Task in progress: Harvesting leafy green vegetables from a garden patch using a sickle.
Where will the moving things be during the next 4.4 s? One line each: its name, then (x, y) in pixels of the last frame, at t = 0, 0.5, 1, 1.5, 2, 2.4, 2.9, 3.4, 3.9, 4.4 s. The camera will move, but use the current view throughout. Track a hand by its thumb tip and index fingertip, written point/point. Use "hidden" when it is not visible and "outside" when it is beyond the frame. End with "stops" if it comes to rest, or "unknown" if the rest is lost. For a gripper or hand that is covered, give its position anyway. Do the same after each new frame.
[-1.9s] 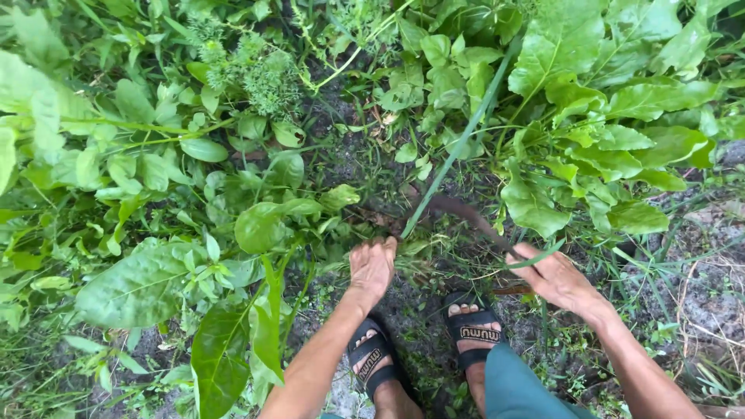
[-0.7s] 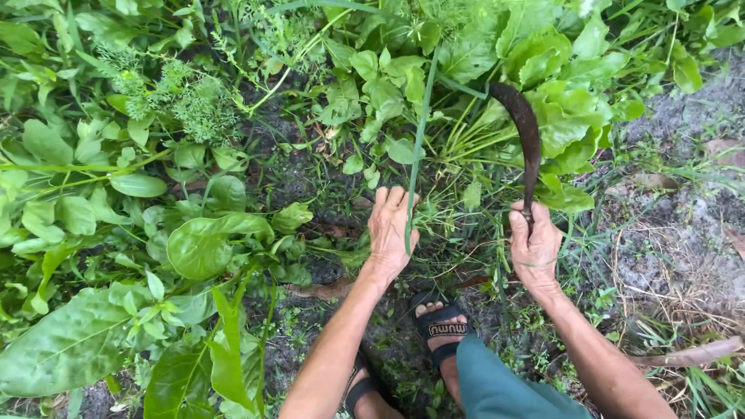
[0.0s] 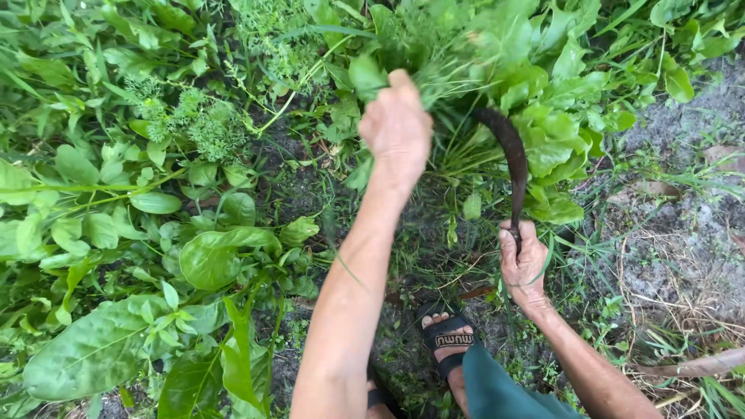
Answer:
curved dark sickle: (518, 180) (453, 171) (449, 193) (368, 181) (420, 197) (500, 150) (492, 157) (473, 170) (465, 273) (423, 74)
bunch of long grass and weeds: (428, 81) (381, 167) (280, 134) (269, 156) (268, 203) (313, 166) (380, 55) (397, 140) (243, 202) (348, 110)
left hand: (399, 108)/(396, 79) (371, 184)/(362, 158) (283, 144)/(287, 142) (287, 145)/(287, 140) (278, 198)/(283, 188) (329, 153)/(324, 144) (354, 90)/(358, 66) (362, 158)/(370, 138) (257, 185)/(240, 181) (320, 119)/(318, 50)
right hand: (502, 231)/(502, 229) (460, 225)/(458, 218) (448, 251)/(440, 246) (397, 243)/(389, 239) (436, 262)/(431, 254) (475, 223)/(472, 214) (470, 224)/(470, 214) (466, 238)/(469, 229) (488, 318)/(492, 312) (439, 168)/(443, 150)

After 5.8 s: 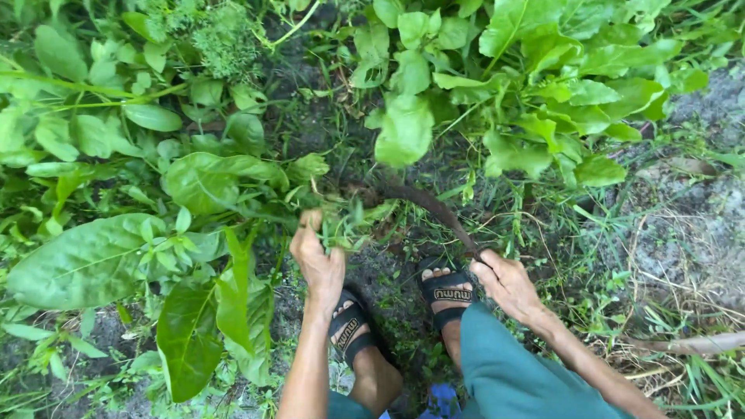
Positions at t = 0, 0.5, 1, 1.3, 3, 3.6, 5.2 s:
curved dark sickle: (447, 218) (494, 157) (517, 225) hidden (448, 173) (450, 176) (378, 184)
bunch of long grass and weeds: (339, 223) (440, 184) (439, 199) (456, 217) (407, 213) (353, 154) (313, 152)
left hand: (342, 227)/(339, 219) (440, 192)/(425, 171) (436, 191)/(430, 177) (438, 230)/(443, 210) (401, 202)/(395, 207) (336, 152)/(335, 149) (297, 153)/(300, 151)
right hand: (477, 264)/(477, 276) (515, 206)/(511, 213) (518, 245)/(517, 251) (475, 220)/(480, 230) (459, 197)/(451, 214) (460, 207)/(454, 219) (382, 188)/(383, 195)

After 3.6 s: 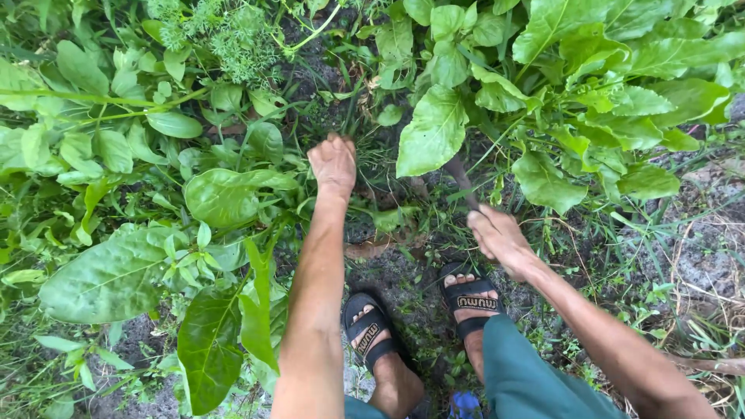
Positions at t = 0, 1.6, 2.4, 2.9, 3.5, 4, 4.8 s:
curved dark sickle: (461, 178) (384, 189) (408, 214) (428, 184) (413, 189) (385, 184) (471, 170)
bunch of long grass and weeds: (359, 154) (315, 156) (385, 225) (398, 216) (298, 189) (334, 181) (404, 223)
left hand: (340, 153)/(339, 149) (298, 159)/(302, 156) (378, 218)/(378, 221) (374, 217)/(377, 199) (273, 184)/(277, 180) (311, 170)/(309, 170) (402, 226)/(389, 212)
right hand: (473, 212)/(466, 224) (387, 194)/(391, 199) (428, 232)/(430, 240) (437, 215)/(441, 227) (427, 223)/(432, 230) (390, 206)/(390, 211) (475, 212)/(471, 224)

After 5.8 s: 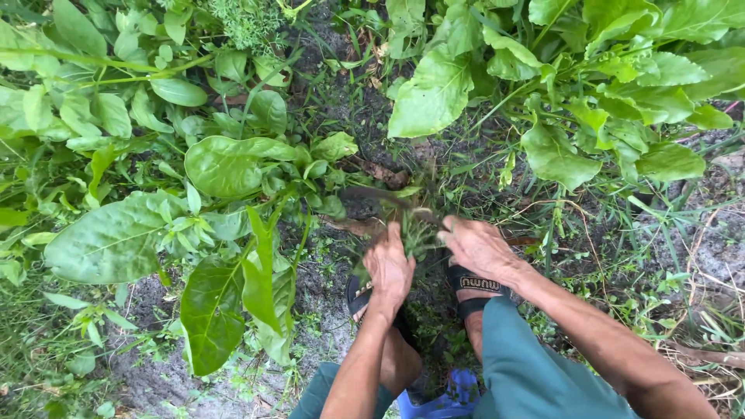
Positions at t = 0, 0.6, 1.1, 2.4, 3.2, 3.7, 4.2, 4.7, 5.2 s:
curved dark sickle: (402, 204) (489, 174) (479, 207) (496, 215) (336, 307) (314, 320) (366, 243) (307, 292) (290, 282)
bunch of long grass and weeds: (413, 230) (423, 193) (487, 248) outside hidden hidden hidden hidden hidden
left hand: (405, 252)/(394, 224) (411, 203)/(409, 181) (476, 264)/(481, 233) outside outside (299, 365)/(305, 357) (299, 327)/(304, 310) (236, 338)/(231, 330) (262, 314)/(261, 309)
right hand: (447, 234)/(447, 233) (493, 215)/(492, 221) (515, 261)/(518, 257) (585, 280)/(587, 277) (416, 362)/(435, 365) (358, 336)/(366, 335) (402, 290)/(399, 302) (327, 309)/(333, 322) (312, 308)/(316, 318)

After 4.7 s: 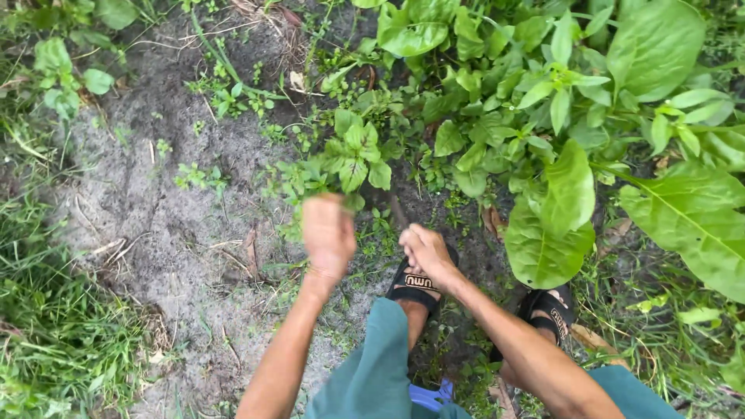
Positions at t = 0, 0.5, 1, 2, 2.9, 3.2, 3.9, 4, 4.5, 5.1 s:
curved dark sickle: (397, 211) (393, 194) (357, 183) (330, 229) (370, 259) (355, 208) (505, 163) (512, 156) outside (581, 118)
handful of small leafy weeds: (347, 205) hidden hidden hidden hidden hidden (391, 126) (442, 113) (451, 135) (416, 110)
left hand: (341, 211)/(344, 202) (349, 207)/(351, 202) (316, 200)/(311, 197) (282, 237)/(277, 239) (282, 248)/(288, 242) (304, 216)/(299, 193) (374, 128)/(396, 115) (421, 121)/(441, 111) (446, 143)/(454, 140) (414, 118)/(419, 113)
right hand: (408, 234)/(405, 247) (400, 225)/(396, 236) (369, 208)/(366, 220) (363, 248)/(363, 244) (405, 283)/(408, 291) (377, 238)/(380, 234) (506, 224)/(501, 236) (516, 208)/(508, 220) (693, 189)/(681, 191) (560, 184)/(545, 194)

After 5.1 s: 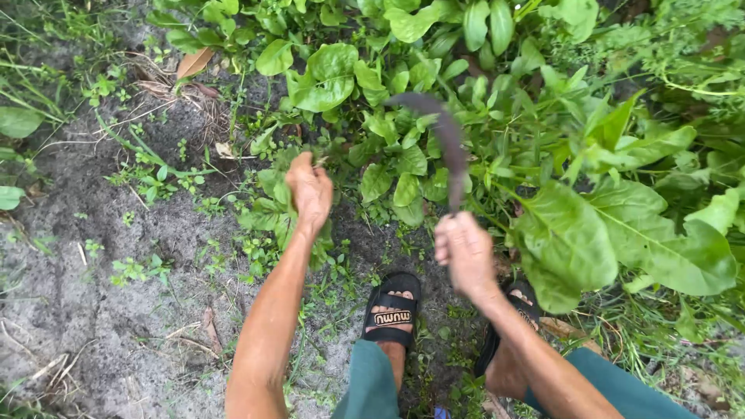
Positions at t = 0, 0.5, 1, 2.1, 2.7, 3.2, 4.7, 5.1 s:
curved dark sickle: (455, 157) (406, 154) (376, 171) (356, 163) (412, 213) (445, 222) (374, 239) outside
handful of small leafy weeds: (319, 161) (295, 166) (328, 156) hidden (373, 223) hidden hidden hidden
left hand: (319, 168)/(323, 162) (303, 179)/(298, 187) (316, 184)/(316, 149) (339, 164)/(336, 165) (381, 224)/(353, 210) (358, 190)/(361, 163) unknown
right hand: (449, 219)/(439, 229) (402, 202)/(398, 210) (386, 214)/(385, 220) (377, 199)/(379, 210) (430, 226)/(423, 225) (463, 244)/(458, 251) (474, 296)/(482, 292) outside

